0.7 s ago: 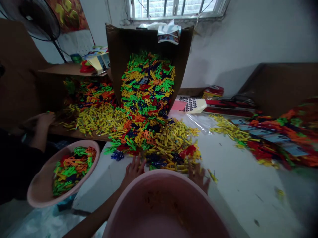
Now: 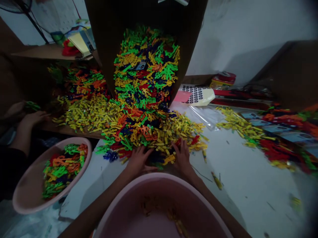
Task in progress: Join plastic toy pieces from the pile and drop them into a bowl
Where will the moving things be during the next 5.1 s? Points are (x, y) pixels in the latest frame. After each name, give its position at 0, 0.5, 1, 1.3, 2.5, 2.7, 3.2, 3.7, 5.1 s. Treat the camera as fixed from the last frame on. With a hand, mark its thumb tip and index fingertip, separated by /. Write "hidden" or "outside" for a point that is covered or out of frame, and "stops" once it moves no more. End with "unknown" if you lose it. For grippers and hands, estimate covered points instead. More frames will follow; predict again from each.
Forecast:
dark blue plastic toy body: hidden (183, 152) (182, 164) (186, 163) (181, 183) (184, 224) hidden hidden hidden
yellow plastic toy peg: hidden hidden (166, 162) (163, 162) (163, 178) (160, 218) hidden hidden hidden
red plastic toy body: hidden hidden hidden hidden hidden hidden hidden (180, 146) (181, 187)
yellow plastic toy peg: hidden hidden hidden hidden hidden hidden hidden (157, 146) (160, 178)
left hand: (155, 167)/(152, 149) (161, 146)/(161, 145) (168, 165)/(165, 160) (164, 165)/(163, 159) (166, 178)/(164, 178) (166, 213)/(163, 202) (163, 152)/(158, 152) (164, 148)/(160, 150) (169, 183)/(163, 180)
right hand: (173, 160)/(172, 142) (179, 153)/(178, 151) (177, 166)/(175, 161) (183, 165)/(185, 159) (176, 186)/(177, 181) (183, 235)/(176, 208) (176, 151)/(174, 148) (178, 147)/(178, 144) (177, 192)/(171, 182)

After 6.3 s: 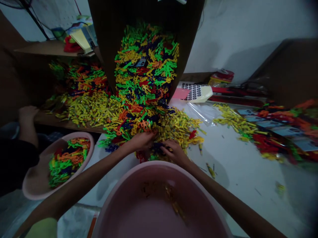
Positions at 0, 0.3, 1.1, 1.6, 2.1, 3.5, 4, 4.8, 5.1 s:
dark blue plastic toy bodies: (159, 147) (174, 141) (173, 148) (171, 150) (174, 182) (148, 200) (170, 185) (173, 191) (173, 191)
yellow plastic toy peg: hidden (153, 134) (157, 139) (153, 140) (157, 173) hidden hidden hidden hidden
yellow plastic toy peg: hidden hidden hidden hidden hidden (133, 168) (148, 164) (157, 179) (157, 180)
left hand: (152, 142)/(153, 140) (155, 132)/(153, 133) (160, 139)/(157, 138) (159, 139)/(154, 145) (155, 157)/(151, 167) (135, 171)/(134, 165) (156, 175)/(152, 166) (158, 187)/(161, 184) (157, 187)/(159, 182)
right hand: (161, 147)/(160, 146) (174, 141)/(172, 136) (170, 142)/(169, 141) (168, 149)/(168, 147) (172, 190)/(162, 168) (145, 207)/(144, 200) (165, 187)/(158, 171) (167, 193)/(160, 181) (167, 197)/(159, 189)

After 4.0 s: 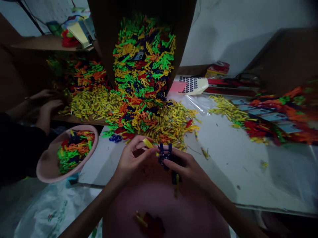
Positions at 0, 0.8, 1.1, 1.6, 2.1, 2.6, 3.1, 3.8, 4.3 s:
dark blue plastic toy bodies: (168, 159) (171, 163) (171, 163) (165, 196) (165, 196) (165, 196) (165, 196) hidden hidden
yellow plastic toy peg: (149, 144) (158, 155) (157, 157) (156, 188) (156, 188) (156, 188) (156, 188) hidden hidden
orange plastic toy body: hidden hidden hidden hidden hidden (167, 135) (172, 139) (165, 200) (165, 200)
yellow plastic toy peg: hidden hidden hidden hidden hidden (158, 128) (162, 136) (157, 192) hidden
red plastic toy body: hidden hidden hidden hidden (190, 121) (190, 121) (190, 121) (190, 121) (183, 128)
left hand: (156, 148)/(153, 144) (159, 157)/(161, 155) (158, 158)/(159, 156) (154, 152)/(156, 154) (152, 139)/(152, 140) (161, 127)/(159, 127) (165, 138)/(162, 136) (158, 130)/(156, 134) (171, 131)/(172, 129)
right hand: (164, 159)/(158, 149) (165, 163)/(160, 156) (166, 167)/(159, 162) (171, 176)/(167, 173) (165, 140)/(161, 136) (167, 132)/(164, 137) (170, 140)/(167, 142) (188, 129)/(183, 129) (187, 129)/(184, 125)

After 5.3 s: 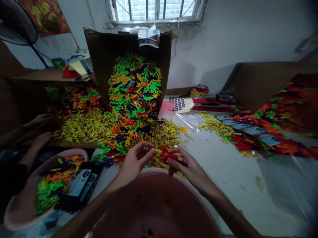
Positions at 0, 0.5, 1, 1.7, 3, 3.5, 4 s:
red plastic toy body: (168, 155) (165, 171) (163, 222) stops
yellow plastic toy peg: (156, 151) (155, 167) (155, 216) stops
yellow plastic toy body: hidden hidden hidden (169, 148) (138, 227) stops
yellow plastic toy peg: hidden hidden hidden (156, 143) (148, 212) hidden hidden
yellow plastic toy body: hidden hidden hidden hidden hidden (180, 151) (165, 157)
left hand: (157, 151)/(155, 149) (155, 166)/(153, 168) (154, 151)/(152, 151) (160, 144)/(159, 143) (155, 165)/(154, 162) (154, 151)/(151, 153) (152, 157)/(149, 156)
right hand: (169, 157)/(167, 155) (166, 174)/(164, 173) (177, 153)/(170, 151) (173, 147)/(172, 149) (180, 169)/(172, 166) (181, 151)/(179, 152) (161, 163)/(164, 163)

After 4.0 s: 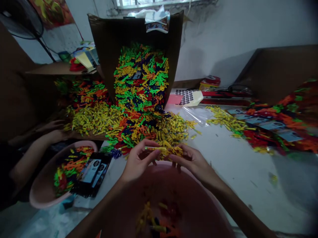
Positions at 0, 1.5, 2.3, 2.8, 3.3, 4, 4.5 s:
yellow plastic toy body: (173, 150) (153, 189) hidden hidden hidden hidden hidden
yellow plastic toy peg: (158, 149) (150, 178) hidden hidden hidden hidden hidden
yellow plastic toy body: hidden hidden (183, 149) (179, 145) (181, 158) hidden hidden
yellow plastic toy peg: hidden hidden (156, 131) (161, 143) (166, 154) hidden hidden
left hand: (161, 150)/(157, 148) (154, 146)/(154, 154) (158, 134)/(158, 136) (164, 143)/(160, 142) (170, 157)/(168, 153) (155, 143)/(153, 143) (154, 143)/(153, 142)
right hand: (170, 155)/(172, 156) (182, 161)/(176, 160) (186, 146)/(188, 147) (180, 148)/(180, 152) (184, 163)/(180, 160) (171, 142)/(168, 141) (159, 140)/(154, 136)

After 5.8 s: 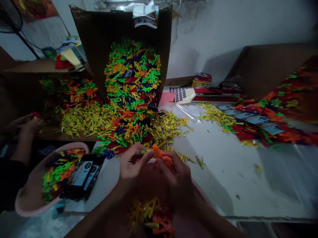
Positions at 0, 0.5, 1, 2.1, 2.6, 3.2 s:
orange plastic toy body: (162, 156) (163, 167) (166, 206) hidden hidden hidden
yellow plastic toy peg: (148, 152) (150, 165) hidden hidden hidden hidden
red plastic toy body: hidden hidden hidden (160, 150) (162, 154) (161, 158)
yellow plastic toy peg: hidden hidden hidden (147, 148) (148, 152) (150, 156)
left hand: (152, 152)/(150, 155) (149, 161)/(149, 165) (147, 145)/(146, 146) (149, 146)/(148, 145) (151, 152)/(150, 152) (152, 156)/(151, 155)
right hand: (159, 159)/(159, 158) (162, 171)/(159, 170) (152, 139)/(148, 135) (163, 151)/(160, 148) (160, 159)/(160, 156) (162, 164)/(160, 160)

